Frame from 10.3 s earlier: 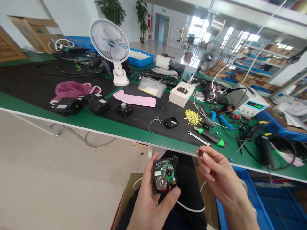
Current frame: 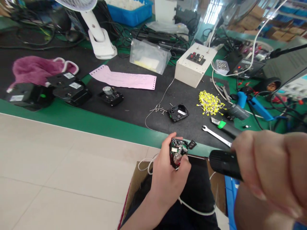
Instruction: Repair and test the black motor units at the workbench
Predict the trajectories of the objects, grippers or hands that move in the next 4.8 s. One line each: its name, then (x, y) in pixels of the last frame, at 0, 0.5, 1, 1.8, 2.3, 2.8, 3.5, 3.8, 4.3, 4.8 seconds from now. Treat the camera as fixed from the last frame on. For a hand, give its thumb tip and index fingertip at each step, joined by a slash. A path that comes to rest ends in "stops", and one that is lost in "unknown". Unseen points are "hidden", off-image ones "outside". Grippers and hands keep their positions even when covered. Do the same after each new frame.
black motor unit with exposed circuit board: (179, 152) (166, 165) (157, 178) (178, 198) (174, 219) outside outside outside outside (191, 196)
white motor cable: (194, 210) outside outside outside outside hidden outside outside outside outside
left hand: (182, 156)/(176, 135) (169, 166)/(164, 144) (165, 179)/(155, 148) (201, 222)/(166, 163) outside/(167, 171) outside/(191, 198) outside outside/(210, 227) outside (201, 211)/(191, 179)

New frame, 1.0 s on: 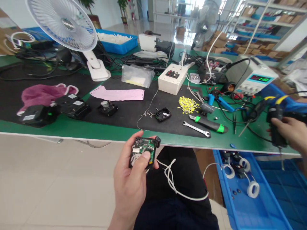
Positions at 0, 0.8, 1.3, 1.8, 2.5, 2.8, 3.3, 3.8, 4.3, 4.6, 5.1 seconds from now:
black motor unit with exposed circuit board: (143, 153) (157, 160) (153, 166) (164, 181) (178, 194) (178, 190) (179, 189) (174, 171) (175, 159) (176, 156) (181, 162)
black electric screwdriver: (277, 128) (268, 127) stops
white motor cable: (181, 194) (185, 215) outside outside (201, 218) (199, 214) (194, 212) (185, 203) (179, 189) (148, 163) (149, 162)
left hand: (148, 150)/(141, 135) (172, 171)/(148, 141) (173, 184)/(149, 145) (180, 202)/(161, 153) (178, 182)/(179, 181) (175, 180)/(181, 178) (173, 190)/(183, 187) (180, 177)/(174, 160) (180, 158)/(174, 158) (180, 152)/(176, 157) (188, 169)/(180, 153)

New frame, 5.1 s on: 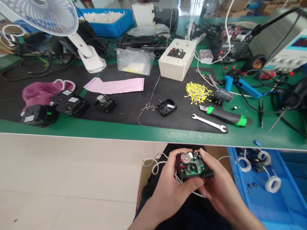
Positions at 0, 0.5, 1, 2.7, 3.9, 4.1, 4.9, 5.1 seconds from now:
black motor unit with exposed circuit board: (191, 165) (197, 183) (180, 168) (160, 54) (169, 87) stops
white motor cable: (153, 164) (151, 178) (205, 219) (223, 78) (173, 71) (174, 73) (175, 78) (175, 77)
left hand: (202, 178)/(190, 154) (209, 209)/(192, 169) (187, 182)/(172, 157) (173, 59)/(165, 49) (170, 25)/(173, 18) (170, 33)/(174, 32) (169, 41)/(171, 42) (168, 42)/(171, 42)
right hand: (199, 151)/(193, 159) (211, 168)/(196, 166) (208, 169)/(198, 162) outside (168, 18)/(170, 19) (174, 28)/(176, 30) (176, 42)/(174, 44) (176, 42)/(174, 43)

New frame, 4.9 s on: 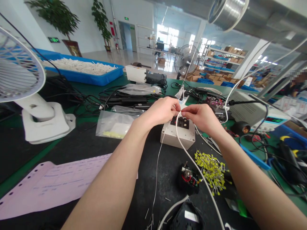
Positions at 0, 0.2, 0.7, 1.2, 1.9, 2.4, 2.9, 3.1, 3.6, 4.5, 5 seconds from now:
white motor cable: (187, 153) (187, 152) (187, 153) (187, 154) (186, 156) (188, 159) stops

